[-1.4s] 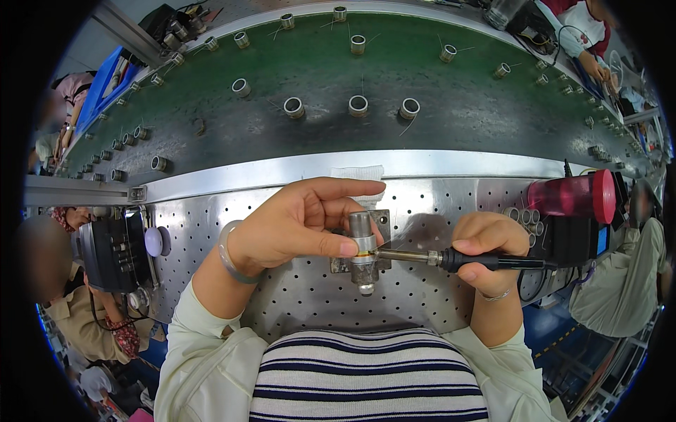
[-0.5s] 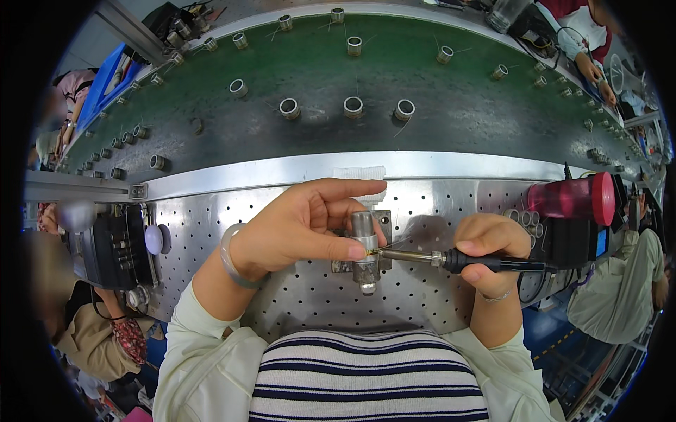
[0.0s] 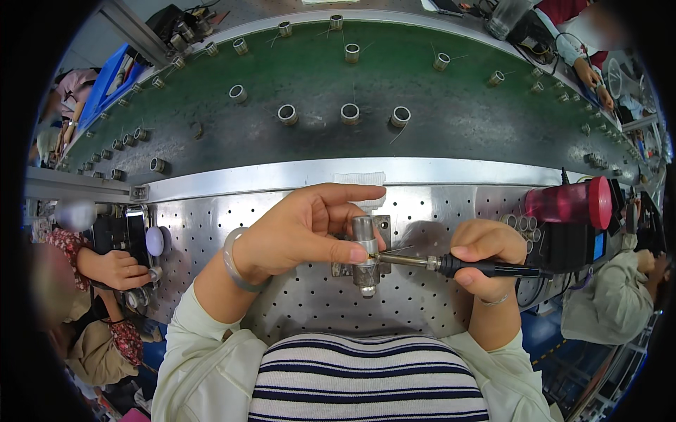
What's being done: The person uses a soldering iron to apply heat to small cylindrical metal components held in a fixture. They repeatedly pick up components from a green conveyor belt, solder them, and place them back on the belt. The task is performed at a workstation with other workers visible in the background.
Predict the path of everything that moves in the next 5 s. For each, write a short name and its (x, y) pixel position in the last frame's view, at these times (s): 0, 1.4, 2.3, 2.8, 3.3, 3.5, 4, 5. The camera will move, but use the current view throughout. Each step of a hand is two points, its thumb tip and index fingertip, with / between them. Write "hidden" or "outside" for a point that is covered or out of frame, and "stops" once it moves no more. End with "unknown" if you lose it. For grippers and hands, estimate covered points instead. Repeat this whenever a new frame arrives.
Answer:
black soldering iron: (461, 267) (480, 242) (482, 235) (489, 240) (475, 209) (478, 208) (447, 188) hidden
small metal cylinder with wires: (367, 251) (157, 123) (152, 129) stops
small metal cylinder with wires: (287, 114) (287, 114) (360, 208) (375, 259) stops
small metal cylinder: hidden (228, 248) (228, 248) (228, 248) (213, 235) (303, 304) (589, 334) (603, 291)
left hand: (364, 258)/(383, 195) (169, 124)/(159, 116) (356, 217)/(366, 202) (222, 223)/(208, 185) (208, 238)/(203, 216) (283, 284)/(298, 250) (574, 330)/(590, 330) (596, 291)/(605, 280)
right hand: (448, 276)/(459, 254) (484, 249)/(484, 230) (485, 233)/(484, 224) (497, 240)/(492, 225) (449, 197)/(451, 199) (452, 195)/(453, 200) (443, 185)/(436, 181) (406, 186)/(412, 141)

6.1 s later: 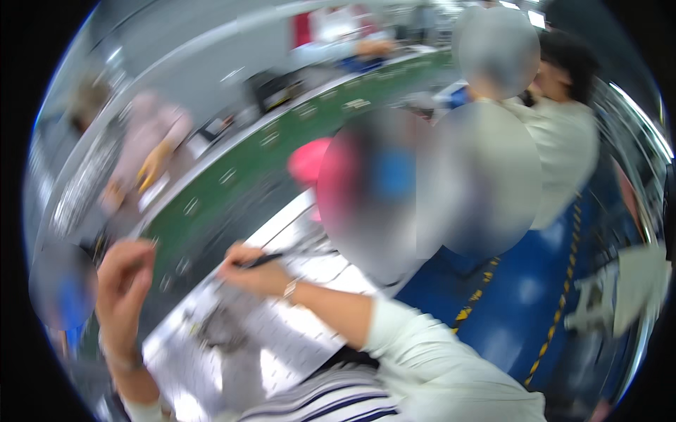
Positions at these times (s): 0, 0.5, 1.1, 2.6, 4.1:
black soldering iron: (257, 261) (259, 276) (249, 296) (273, 238) (249, 247)
left hand: (155, 271)/(154, 250) (199, 319)/(196, 293) (201, 325)/(204, 296) (254, 318)/(254, 317) (424, 226)/(418, 222)
right hand: (225, 268)/(236, 269) (253, 271)/(256, 269) (252, 303)/(246, 288) (249, 232)/(257, 236) (236, 249)/(247, 250)

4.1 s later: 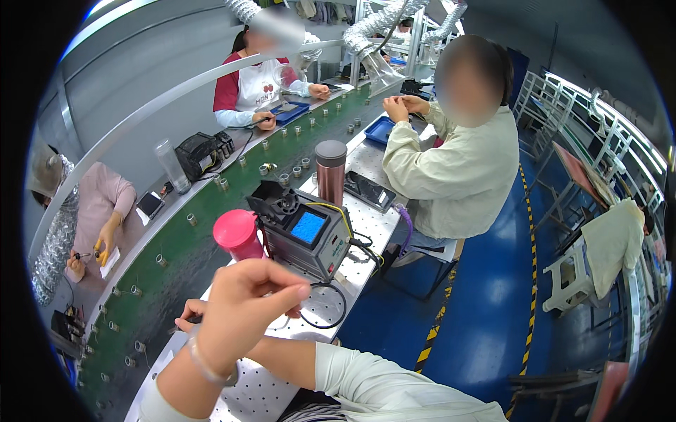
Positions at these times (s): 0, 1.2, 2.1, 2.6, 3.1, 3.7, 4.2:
black soldering iron: (192, 320) (202, 355) (201, 357) (204, 358) (202, 357) (201, 349) (201, 352)
left hand: (305, 293)/(302, 289) (175, 381)/(174, 361) unknown
right hand: (182, 323)/(191, 322) (203, 359)/(198, 348) (208, 370)/(196, 352) (211, 369)/(198, 353) (209, 368)/(195, 352) (204, 355)/(197, 342) (204, 360)/(197, 346)

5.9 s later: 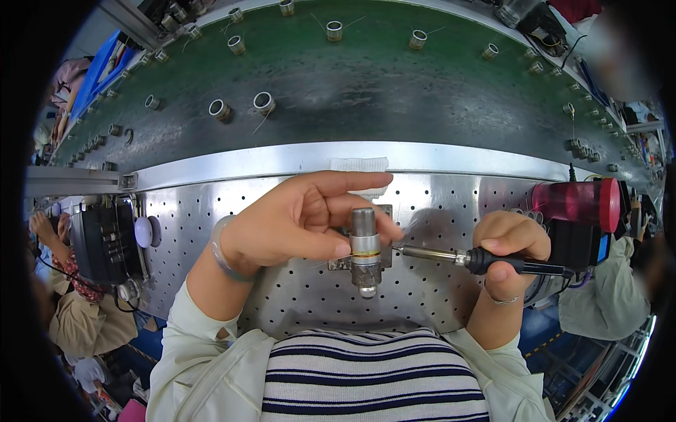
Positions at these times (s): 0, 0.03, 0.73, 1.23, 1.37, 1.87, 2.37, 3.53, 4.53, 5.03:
black soldering iron: (487, 262) (485, 262) (468, 265) (467, 263) (467, 264) (497, 237) (491, 223) (474, 277) stops
small metal cylinder with wires: (365, 249) (366, 248) (369, 246) (366, 249) (365, 249) (333, 166) hidden (144, 123) stops
small metal cylinder with wires: (220, 110) (220, 110) (220, 110) (220, 110) (220, 110) (220, 110) (220, 110) (380, 252) stops
left hand: (361, 252)/(388, 181) (360, 249)/(390, 179) (357, 256)/(386, 180) (356, 256)/(388, 178) (356, 255)/(388, 178) (348, 173)/(362, 116) (179, 105)/(160, 89) (365, 256)/(387, 221) (358, 265)/(359, 251) (364, 250)/(396, 191)
right hand: (478, 273)/(488, 244) (476, 274)/(485, 245) (458, 278)/(468, 250) (455, 275)/(467, 249) (451, 277)/(466, 250) (506, 244)/(502, 223) (499, 219)/(495, 209) (467, 286)/(475, 261) (457, 287)/(470, 258) (458, 290)/(471, 261)

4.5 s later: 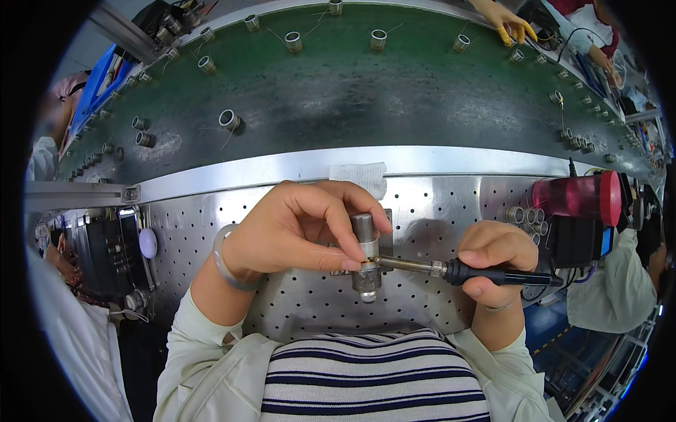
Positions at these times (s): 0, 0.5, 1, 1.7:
black soldering iron: (466, 273) (468, 273) (485, 266) (473, 267)
left hand: (353, 270)/(353, 256) (358, 256)/(389, 195) (357, 264)/(388, 187) (361, 262)/(385, 189)
right hand: (454, 289)/(465, 259) (455, 291)/(466, 262) (475, 277)/(484, 251) (465, 278)/(475, 252)

